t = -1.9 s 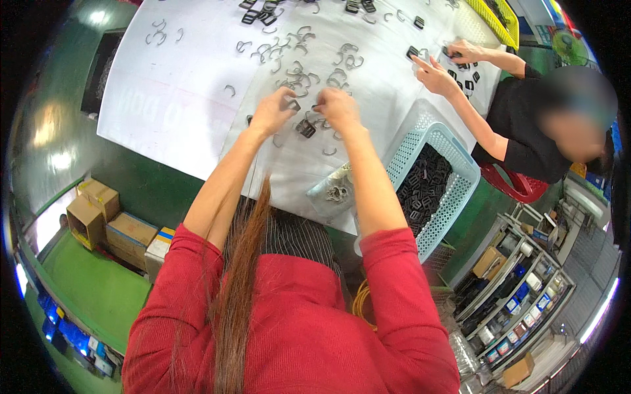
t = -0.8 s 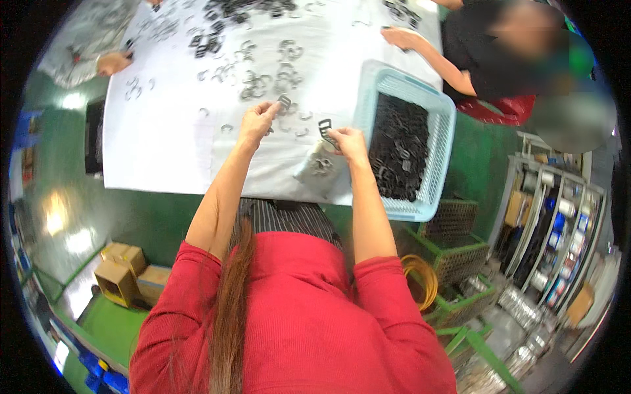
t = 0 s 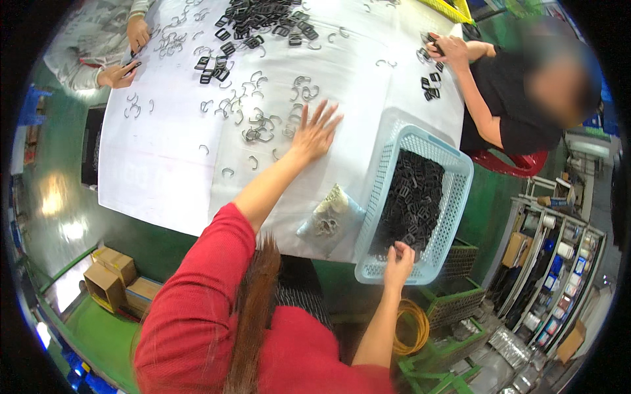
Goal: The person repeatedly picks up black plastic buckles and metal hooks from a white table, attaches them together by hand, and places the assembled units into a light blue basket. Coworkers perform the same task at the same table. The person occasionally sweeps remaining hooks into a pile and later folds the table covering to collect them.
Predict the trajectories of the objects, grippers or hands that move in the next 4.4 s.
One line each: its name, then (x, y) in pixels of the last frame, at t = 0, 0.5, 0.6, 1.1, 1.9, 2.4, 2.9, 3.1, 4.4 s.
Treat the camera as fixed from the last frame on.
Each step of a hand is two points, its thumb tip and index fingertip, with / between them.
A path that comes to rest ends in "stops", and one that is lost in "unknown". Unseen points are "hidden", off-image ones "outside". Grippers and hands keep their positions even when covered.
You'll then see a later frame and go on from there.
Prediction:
bunch of loose metal hooks: (271, 116) (184, 121) (173, 139) (173, 139) (154, 147) hidden hidden hidden hidden
left hand: (329, 135)/(339, 116) (214, 108)/(201, 94) (223, 122)/(211, 103) (275, 123)/(274, 103) (184, 127)/(183, 109) (128, 123)/(123, 110) (183, 181)/(189, 164) (139, 163)/(139, 145) (249, 106)/(245, 79)
right hand: (392, 249)/(397, 245) (386, 241)/(388, 237) (385, 236)/(387, 233) (386, 240)/(389, 235) (390, 240)/(395, 233) (330, 241)/(339, 232) (267, 206)/(275, 194) (266, 202)/(273, 192) (268, 40)/(265, 28)

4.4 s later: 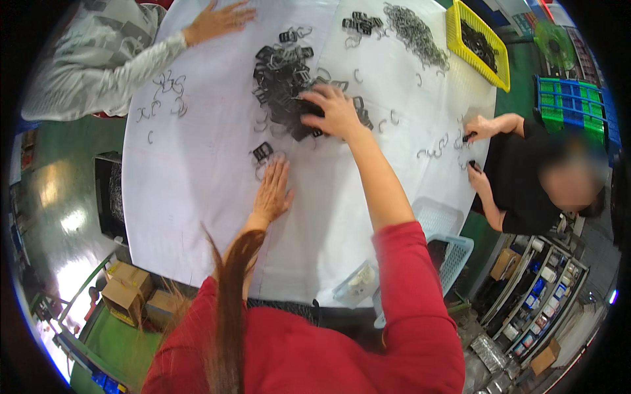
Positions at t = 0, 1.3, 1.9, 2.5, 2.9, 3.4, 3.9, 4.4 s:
heap of black buckles: (294, 94) (331, 171) stops
black plastic buckles: hidden (370, 222) (348, 223) (428, 295) hidden hidden hidden hidden
black plastic buckles: hidden (315, 236) (342, 185) (425, 267) hidden hidden hidden hidden
black plastic buckles: hidden hidden hidden hidden (328, 261) (338, 221) (321, 248) (342, 264)
black plastic buckles: hidden hidden hidden hidden hidden (287, 195) (274, 221) (276, 230)
left hand: (292, 189)/(288, 162) (313, 241)/(316, 229) (338, 199)/(338, 190) (424, 274)/(427, 260) (324, 240)/(325, 225) (299, 203)/(294, 197) (286, 215)/(287, 212) (277, 235)/(271, 225)
right hand: (313, 117)/(309, 99) (364, 218)/(372, 220) (343, 227)/(359, 221) (425, 293)/(435, 294) (322, 263)/(336, 260) (335, 223)/(346, 225) (311, 244)/(317, 244) (334, 261)/(338, 255)

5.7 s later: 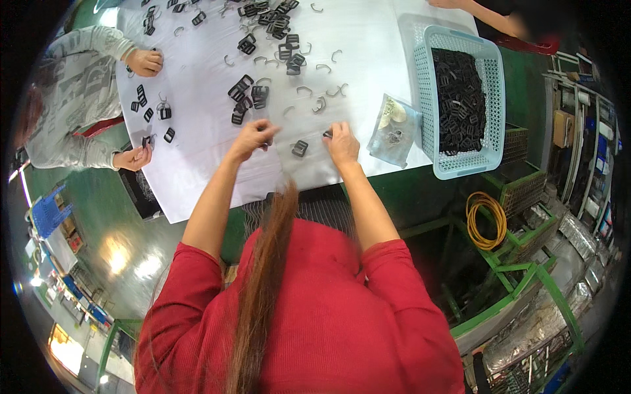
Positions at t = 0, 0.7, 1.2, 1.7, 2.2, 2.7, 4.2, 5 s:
black plastic buckles: (328, 133) (385, 127) hidden hidden hidden hidden hidden hidden
black plastic buckles: (264, 138) (308, 113) hidden hidden hidden hidden hidden hidden
black plastic buckles: hidden hidden hidden (254, 50) (262, 61) (250, 77) hidden hidden
black plastic buckles: hidden hidden hidden (305, 50) (299, 75) (345, 78) hidden hidden
black plastic buckle: hidden hidden hidden (395, 55) (395, 55) (395, 55) (404, 65) hidden
black plastic buckles: hidden hidden hidden hidden hidden (239, 109) (242, 94) (237, 111)
left hand: (278, 135)/(276, 134) (315, 116)/(310, 117) (325, 46)/(316, 33) (260, 56)/(253, 47) (263, 65)/(255, 55) (258, 63)/(261, 63) (234, 85)/(228, 80) (240, 98)/(233, 98)
right hand: (324, 139)/(332, 130) (388, 125)/(387, 120) (413, 71)/(418, 60) (300, 48)/(304, 47) (297, 77)/(305, 75) (330, 60)/(328, 65) (396, 67)/(403, 61) (267, 94)/(266, 84)

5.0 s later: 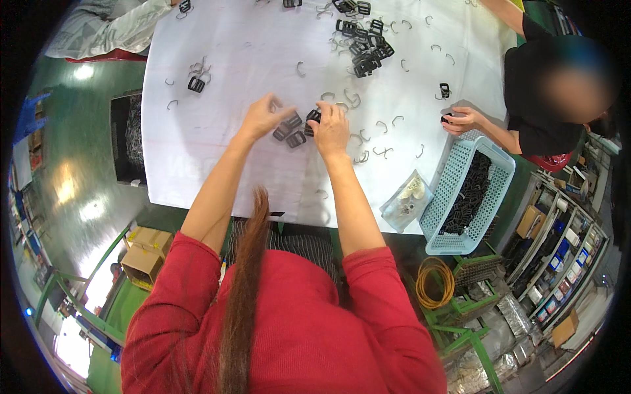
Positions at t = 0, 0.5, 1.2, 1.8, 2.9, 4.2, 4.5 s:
black plastic buckles: (314, 119) (315, 125) (311, 138) (304, 144) hidden hidden hidden
black plastic buckles: (287, 125) (294, 123) (277, 138) hidden hidden hidden hidden
black plastic buckles: hidden hidden hidden hidden hidden (293, 45) (238, 74)
black plastic buckles: hidden hidden hidden hidden hidden (347, 32) (369, 68)
left hand: (291, 110)/(282, 105) (297, 126)/(289, 112) (281, 143)/(273, 135) (216, 87)/(208, 87) (351, 85)/(360, 74) (286, 47)/(281, 54) (249, 50)/(258, 56)
right hand: (317, 119)/(322, 109) (313, 127)/(326, 119) (305, 143)/(315, 139) (306, 149)/(317, 145) (373, 57)/(384, 44) (342, 32)/(357, 36) (361, 46)/(358, 44)

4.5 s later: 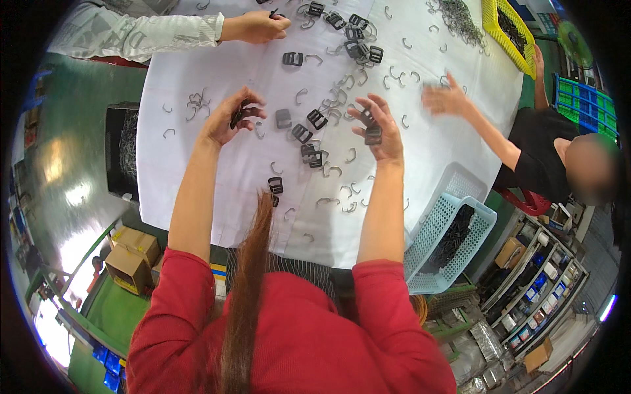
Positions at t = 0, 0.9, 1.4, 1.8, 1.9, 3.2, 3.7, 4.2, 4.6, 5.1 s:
black plastic buckles: (238, 115) (271, 134) hidden hidden hidden hidden hidden hidden hidden hidden
black plastic buckles: (371, 126) (313, 147) hidden hidden hidden hidden hidden hidden hidden hidden
black plastic buckles: (275, 189) (275, 189) (275, 189) (275, 181) (280, 185) (252, 180) (248, 178) (367, 204) hidden hidden
black plastic buckles: hidden hidden (321, 165) (316, 157) (308, 154) (337, 193) (333, 190) (411, 218) hidden hidden
left hand: (251, 92)/(260, 97) (285, 135)/(280, 130) (437, 221)/(442, 197) (279, 183)/(273, 168) (281, 182)/(276, 167) (254, 168)/(258, 166) (251, 165)/(253, 165) (369, 190)/(370, 185) (350, 223)/(359, 215) (308, 247)/(328, 241)
right hand: (367, 103)/(363, 97) (313, 148)/(321, 143) (465, 236)/(482, 238) (315, 149)/(323, 147) (310, 146)/(318, 140) (315, 186)/(319, 187) (329, 188)/(339, 186) (400, 209)/(408, 209) (431, 233)/(445, 229) (398, 199)/(419, 201)

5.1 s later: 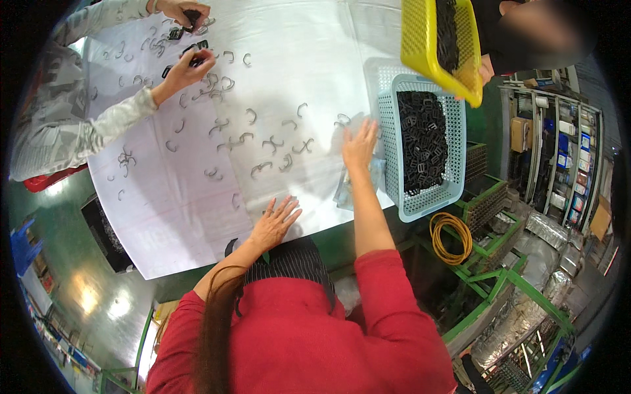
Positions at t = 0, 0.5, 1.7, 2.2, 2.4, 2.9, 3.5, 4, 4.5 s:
pile of metal hooks: hidden hidden outside outside outside (162, 68) (179, 130) stops
left hand: (284, 225)/(299, 209) (284, 227)/(298, 210) (158, 174)/(142, 172) (159, 183)/(145, 181) (159, 185)/(145, 182) (159, 181)/(144, 179) (155, 177)/(140, 175) stops
right hand: (344, 130)/(367, 120) (356, 127)/(377, 121) (257, 53)/(270, 36) outside outside (163, 76)/(156, 70) outside (324, 13)/(340, 2) (221, 65)/(224, 43)

